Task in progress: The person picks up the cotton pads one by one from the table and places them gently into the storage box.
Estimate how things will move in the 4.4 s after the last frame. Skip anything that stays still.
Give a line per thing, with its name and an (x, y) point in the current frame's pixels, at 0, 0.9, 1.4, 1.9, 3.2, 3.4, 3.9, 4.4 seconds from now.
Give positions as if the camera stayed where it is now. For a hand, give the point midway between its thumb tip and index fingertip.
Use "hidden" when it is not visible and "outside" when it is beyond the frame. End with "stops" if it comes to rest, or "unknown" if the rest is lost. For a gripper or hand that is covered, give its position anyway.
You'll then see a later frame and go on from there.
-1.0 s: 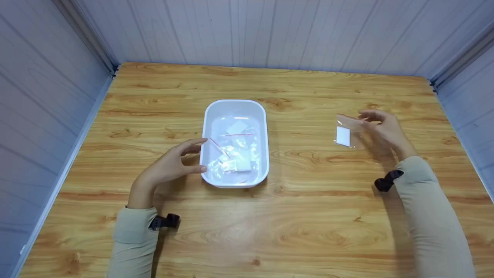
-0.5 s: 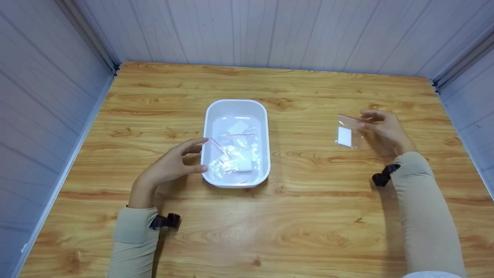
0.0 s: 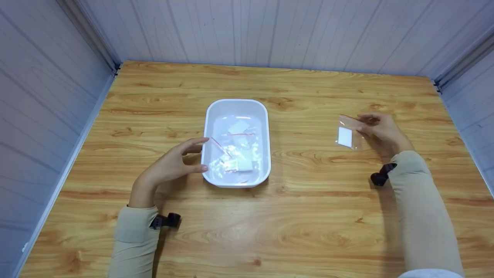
right hand: (355, 120) (352, 123) (355, 122) (359, 120) (370, 118) (370, 119) (365, 121) (355, 123)

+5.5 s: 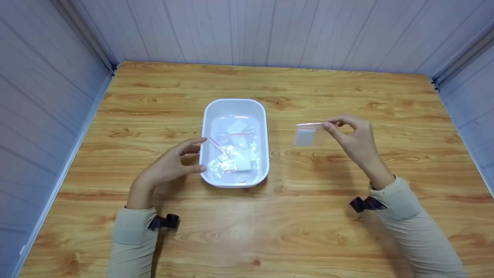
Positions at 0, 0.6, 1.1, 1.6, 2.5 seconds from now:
cotton pad in a clear zip bag: (307, 136) (280, 136) (262, 137) (250, 136) (239, 138)
right hand: (321, 123) (293, 122) (273, 122) (259, 121) (244, 121)

